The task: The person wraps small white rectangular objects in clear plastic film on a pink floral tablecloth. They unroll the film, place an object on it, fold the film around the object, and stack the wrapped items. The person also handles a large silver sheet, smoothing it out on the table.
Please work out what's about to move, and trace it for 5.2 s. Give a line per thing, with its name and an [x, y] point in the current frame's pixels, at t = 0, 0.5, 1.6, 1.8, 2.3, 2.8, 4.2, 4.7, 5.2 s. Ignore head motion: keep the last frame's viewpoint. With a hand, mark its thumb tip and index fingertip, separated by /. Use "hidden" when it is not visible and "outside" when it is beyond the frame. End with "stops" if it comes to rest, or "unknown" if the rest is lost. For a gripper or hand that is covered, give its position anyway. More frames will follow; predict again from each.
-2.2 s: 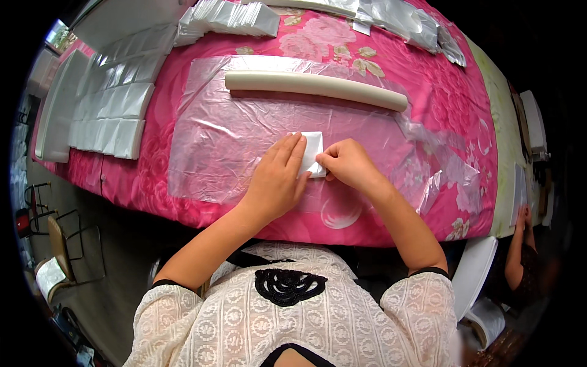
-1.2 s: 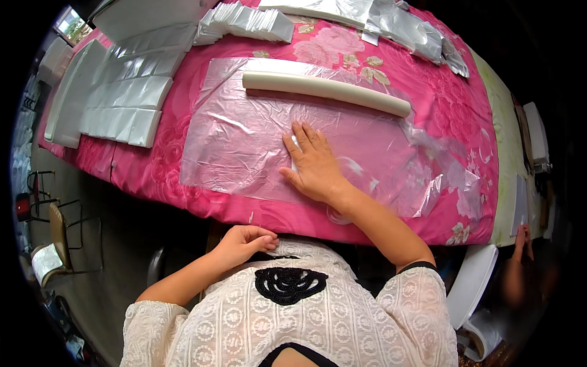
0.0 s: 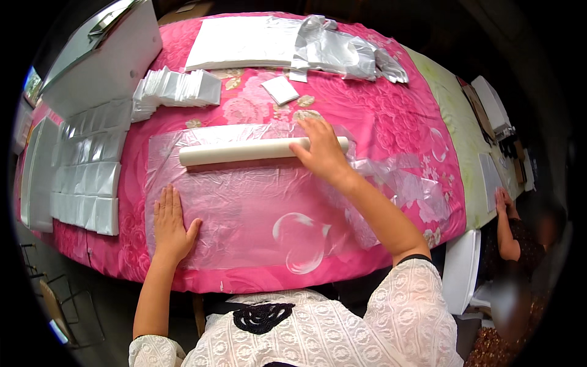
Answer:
cream plastic tube: [264, 149] [261, 148] [274, 154] [303, 200] [333, 186] [333, 186] [337, 215] stops
clear plastic bag: [261, 195] [261, 195] [298, 198] [297, 195] [292, 196] [283, 199] [274, 195] [279, 198] [278, 192]
right hand: [292, 147]/[301, 120] [387, 176]/[394, 157] [437, 205]/[438, 203] [443, 198]/[445, 197] [327, 263]/[328, 244] [346, 236]/[347, 234] [337, 287]/[345, 281] [331, 284]/[350, 279] [332, 132]/[318, 140]

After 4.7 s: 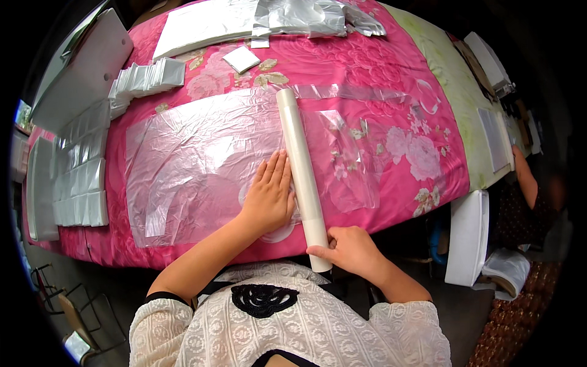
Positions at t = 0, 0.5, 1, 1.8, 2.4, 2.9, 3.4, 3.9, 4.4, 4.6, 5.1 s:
cream plastic tube: [304, 176] [303, 174] [303, 174] [303, 174] [303, 174] [303, 174] [304, 178] [204, 203] [160, 202] [143, 205] [122, 210]
clear plastic bag: [246, 165] [247, 160] [244, 164] [232, 155] [218, 166] [223, 165] [220, 168] [191, 176] [170, 170] [158, 170] [143, 160]
right hand: [308, 253]/[334, 246] [294, 90]/[283, 101] [423, 76]/[416, 71] [180, 187]/[170, 134] [236, 126]/[240, 58] [456, 80]/[440, 74] [323, 206]/[314, 168] [230, 276]/[200, 250] [138, 224]/[128, 215] [123, 212]/[109, 194] [110, 197]/[116, 183]

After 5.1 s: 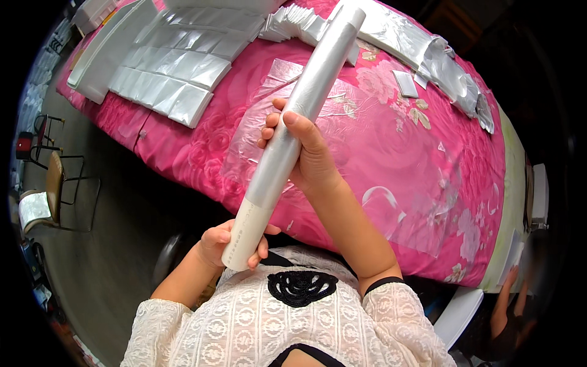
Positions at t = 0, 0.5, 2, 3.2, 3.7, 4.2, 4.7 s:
cream plastic tube: [289, 138] [328, 147] [329, 205] [365, 181] [397, 123] [403, 121] [403, 121]
clear plastic bag: [304, 103] [332, 116] [383, 165] [358, 169] [357, 173] [357, 174] [354, 182]
left hand: [224, 237]/[278, 228] [297, 226]/[300, 209] [235, 272]/[243, 262] [328, 266]/[349, 228] [327, 257]/[351, 231] [318, 245]/[330, 238] [330, 205]/[354, 188]
right hand: [288, 115]/[273, 102] [310, 133]/[313, 121] [433, 136]/[430, 137] [363, 198]/[362, 175] [397, 136]/[397, 117] [359, 221]/[347, 200] [364, 203]/[362, 192]

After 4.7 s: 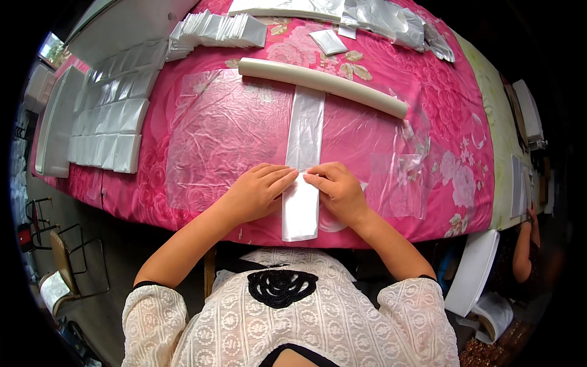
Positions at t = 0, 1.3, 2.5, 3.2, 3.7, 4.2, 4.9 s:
clear plastic bag: [304, 165] [308, 132] [300, 155] [303, 154] [259, 192] [263, 184] [330, 41]
left hand: [281, 199]/[297, 174] [290, 172]/[292, 165] [288, 169]/[280, 134] [320, 187]/[295, 132] [238, 244]/[248, 244] [231, 235]/[229, 219] [246, 222]/[249, 206]
right hand: [316, 185]/[307, 175] [323, 166]/[311, 141] [312, 155]/[317, 166] [324, 172]/[334, 160] [234, 214]/[237, 172] [279, 174]/[280, 169] [345, 160]/[352, 132]

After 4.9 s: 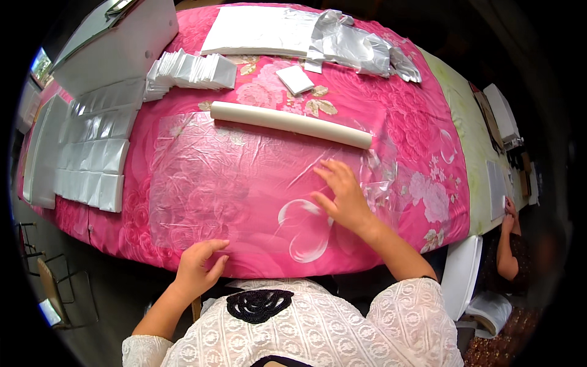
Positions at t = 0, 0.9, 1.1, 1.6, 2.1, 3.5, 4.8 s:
cream plastic tube: [292, 122] [297, 152] [310, 196] [332, 202] [350, 207] [343, 207] [345, 206]
clear plastic bag: [264, 183] [264, 183] [264, 183] [276, 174] [274, 174] [274, 182] [251, 179]
left hand: [225, 257]/[226, 243] [274, 157]/[286, 138] [296, 185]/[312, 175] [324, 197]/[341, 188] [353, 208]/[352, 199] [330, 213]/[330, 182] [324, 226]/[326, 196]
right hand: [314, 194]/[319, 167] [427, 150]/[435, 146] [423, 166]/[431, 155] [426, 196]/[432, 188] [356, 223]/[358, 206] [341, 265]/[351, 265] [204, 213]/[193, 172]

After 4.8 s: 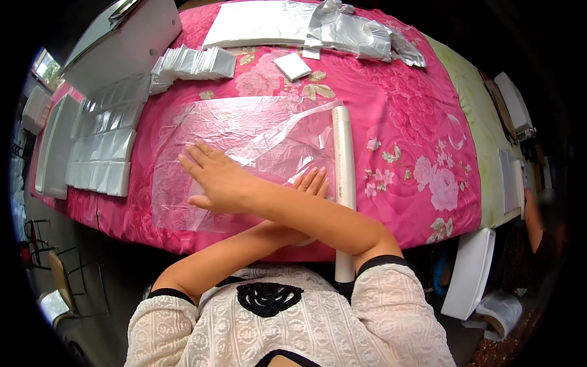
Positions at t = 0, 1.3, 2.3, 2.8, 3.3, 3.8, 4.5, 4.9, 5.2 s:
cream plastic tube: [345, 191] [187, 179] [189, 173] [217, 178] [233, 184] [234, 207] [246, 229] [290, 243] [297, 240]
clear plastic bag: [248, 162] [181, 160] [185, 149] [216, 151] [236, 154] [242, 190] [257, 208] [309, 226] [315, 224]
left hand: [323, 212]/[325, 181] [199, 253]/[168, 226] [188, 272]/[215, 253] [200, 248]/[231, 234] [200, 228]/[236, 224] [220, 255]/[223, 252] [224, 281]/[226, 272] [264, 288]/[262, 274] [270, 285]/[267, 269]
right hand: [201, 196]/[191, 157] [165, 204]/[158, 187] [152, 182]/[163, 162] [187, 189]/[197, 176] [216, 177]/[221, 164] [246, 154]/[245, 150] [466, 164]/[472, 168] [477, 178]/[482, 185] [480, 177]/[482, 180]

